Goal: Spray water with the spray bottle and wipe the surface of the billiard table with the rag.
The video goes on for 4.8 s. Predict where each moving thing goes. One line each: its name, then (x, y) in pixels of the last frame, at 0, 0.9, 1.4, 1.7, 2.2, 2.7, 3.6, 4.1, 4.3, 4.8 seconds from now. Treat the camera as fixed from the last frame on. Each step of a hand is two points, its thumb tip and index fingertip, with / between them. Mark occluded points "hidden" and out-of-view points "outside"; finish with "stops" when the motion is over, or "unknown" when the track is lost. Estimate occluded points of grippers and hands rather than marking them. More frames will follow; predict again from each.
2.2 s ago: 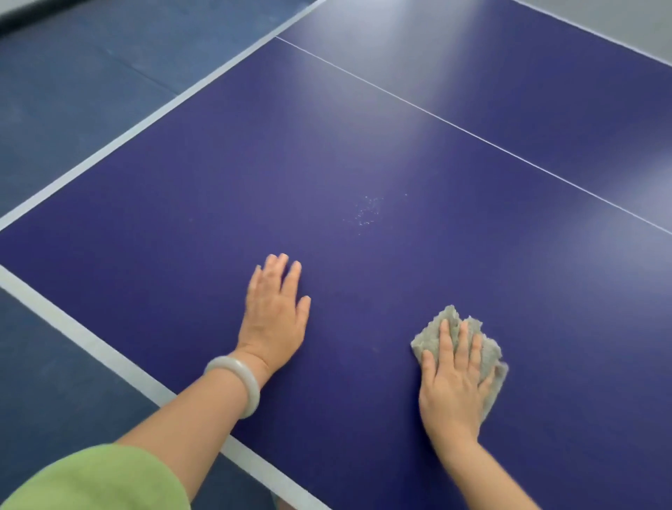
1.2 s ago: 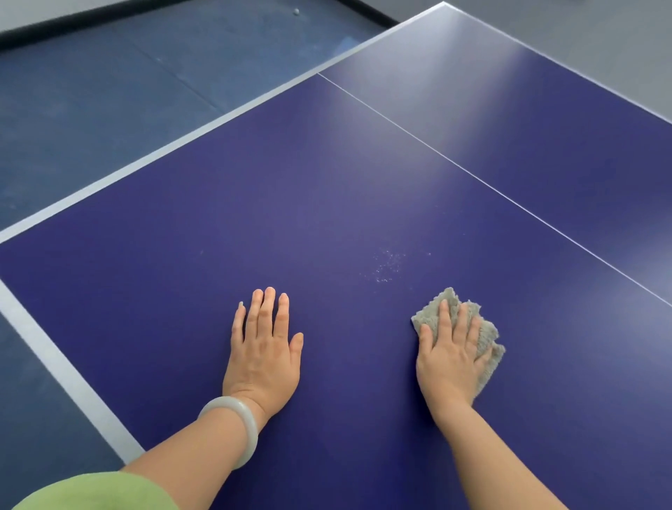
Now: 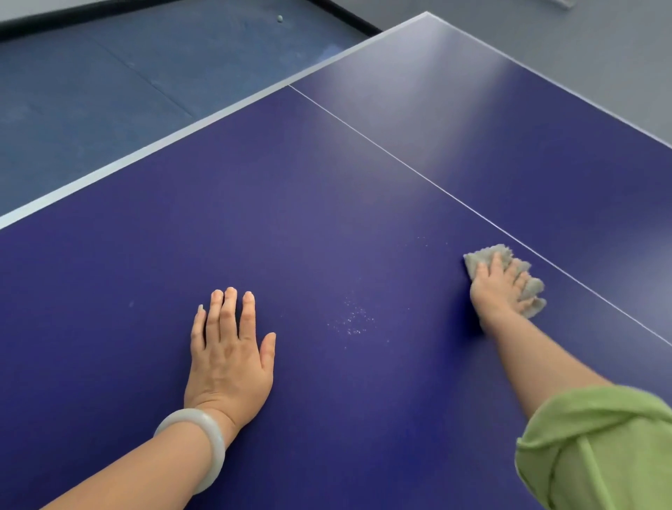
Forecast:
grey cleaning rag: (505, 279) (475, 318) (462, 367) (344, 337) (350, 412) (318, 405) (276, 382) (261, 324) (186, 263) (243, 404)
left hand: (267, 333)/(241, 302) (268, 335)/(241, 303) (270, 337)/(245, 297) (267, 336)/(243, 295) (269, 337)/(244, 295) (127, 468)/(152, 396) (21, 367)/(20, 322) (22, 364)/(32, 323) stops
right hand: (484, 267)/(499, 255) (451, 299)/(472, 288) (433, 354)/(453, 330) (318, 329)/(332, 296) (322, 400)/(353, 366) (288, 387)/(322, 353) (248, 378)/(274, 338) (234, 321)/(257, 288) (150, 263)/(168, 233) (216, 385)/(253, 352)

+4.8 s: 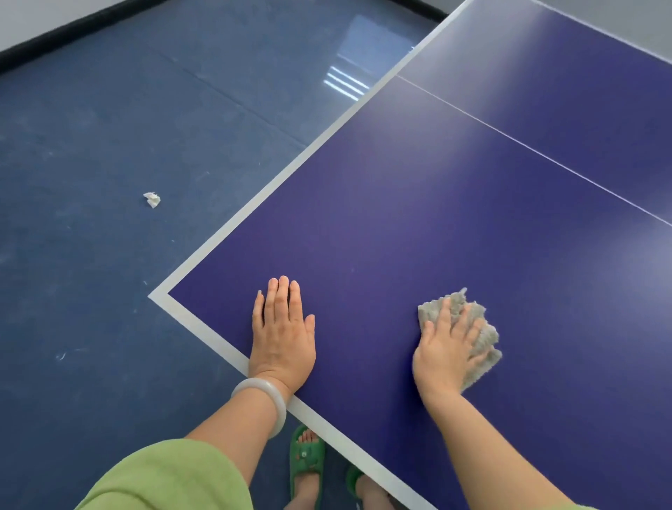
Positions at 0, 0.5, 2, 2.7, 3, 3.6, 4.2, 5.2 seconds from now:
grey cleaning rag: (459, 334) (486, 420) outside outside outside outside outside outside
left hand: (306, 317)/(288, 288) (369, 374)/(358, 322) outside/(559, 466) outside/(561, 466) (520, 466)/(534, 414) (502, 463)/(527, 411) (513, 471)/(529, 415) outside
right hand: (433, 323)/(453, 299) (459, 405)/(482, 377) outside outside outside outside outside outside

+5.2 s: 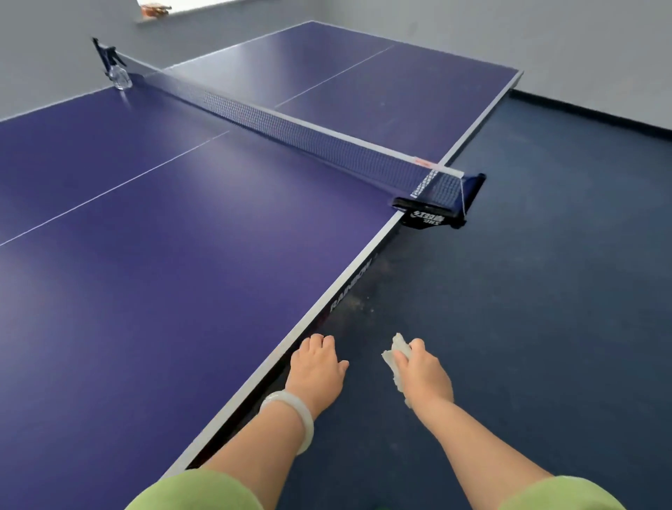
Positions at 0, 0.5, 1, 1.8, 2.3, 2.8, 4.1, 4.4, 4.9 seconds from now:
grey cleaning rag: (397, 361) (566, 318) (619, 213) (542, 136) (455, 122) (421, 158) (423, 172) (399, 178) (407, 176)
left hand: (346, 357)/(331, 340) (516, 302)/(496, 289) (558, 211)/(539, 208) (510, 157)/(493, 161) (440, 151)/(430, 158) (433, 166)/(426, 176) (425, 163)/(410, 170) (395, 170)/(382, 174) (404, 171)/(391, 171)
right hand: (399, 348)/(409, 355) (572, 308)/(580, 318) (625, 201)/(630, 215) (541, 128)/(545, 134) (454, 118)/(455, 120) (424, 154)/(404, 155) (409, 144)/(391, 152) stops

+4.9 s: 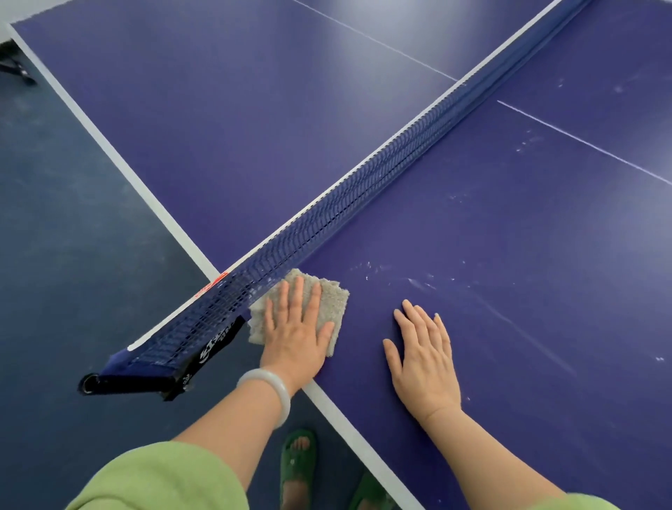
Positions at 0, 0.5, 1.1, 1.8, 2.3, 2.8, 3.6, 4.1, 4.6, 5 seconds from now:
grey cleaning rag: (299, 312) (318, 298) (349, 324) (374, 393) (335, 275) (386, 346) (448, 335) (472, 305) (475, 366) (553, 417)
left hand: (327, 319)/(311, 280) (347, 309)/(335, 270) (377, 345)/(373, 299) (390, 434)/(405, 384) (360, 286)/(352, 250) (398, 362)/(414, 321) (338, 302)/(338, 271) stops
right hand: (388, 337)/(397, 310) (470, 410)/(496, 386) (467, 407)/(496, 385) (468, 409)/(496, 386) (465, 407)/(496, 385) (467, 408)/(497, 387) (422, 328)/(438, 304) (451, 290)/(478, 271) (455, 350)/(482, 327) (530, 398)/(558, 375)

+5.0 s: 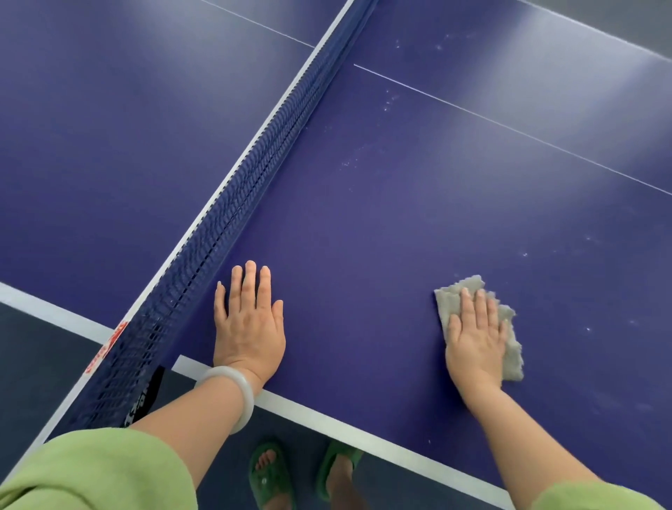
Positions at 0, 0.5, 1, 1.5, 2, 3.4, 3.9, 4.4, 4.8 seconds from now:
grey cleaning rag: (479, 326) (467, 275) (394, 215) (312, 186) (317, 202) (413, 198) (384, 156) (421, 159) (422, 157)
left hand: (276, 303)/(259, 271) (274, 301)/(257, 274) (291, 275)/(271, 251) (290, 274)/(266, 256) (286, 273)/(265, 258) (323, 193)/(310, 169) (324, 190)/(310, 173) (322, 195)/(307, 183) (331, 164)/(319, 143)
right hand: (460, 318)/(472, 292) (447, 266)/(457, 244) (375, 217)/(376, 192) (294, 196)/(279, 175) (299, 211)/(287, 189) (395, 199)/(395, 174) (364, 155)/(364, 133) (402, 153)/(412, 135) (403, 152)/(411, 135)

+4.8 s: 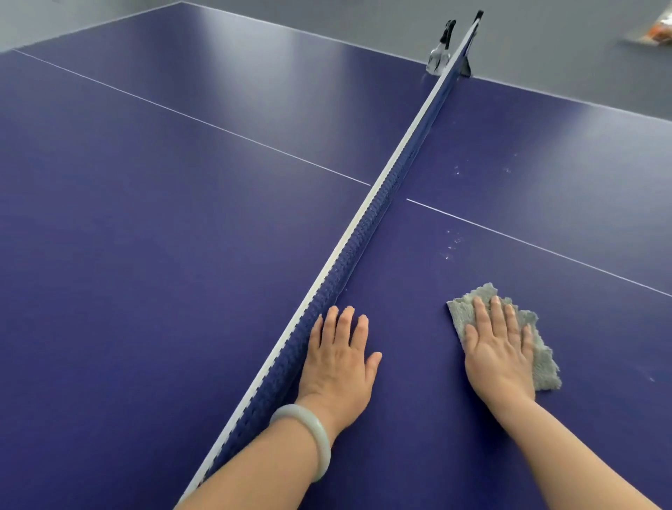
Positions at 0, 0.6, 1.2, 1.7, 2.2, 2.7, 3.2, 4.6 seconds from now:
grey cleaning rag: (503, 335) (413, 261) (454, 244) (421, 227) (420, 282) (453, 359) (527, 474) (445, 420)
left hand: (374, 352)/(359, 314) (366, 355)/(348, 332) (366, 352)/(348, 326) (365, 351)/(349, 325) (365, 349)/(348, 322) (363, 354)/(349, 320) (364, 350)/(353, 315) outside/(319, 475)
right hand: (475, 326)/(484, 298) (386, 264)/(380, 241) (431, 242)/(433, 221) (398, 225)/(401, 208) (392, 279)/(401, 255) (423, 354)/(434, 321) (494, 448)/(526, 416) (413, 408)/(419, 368)

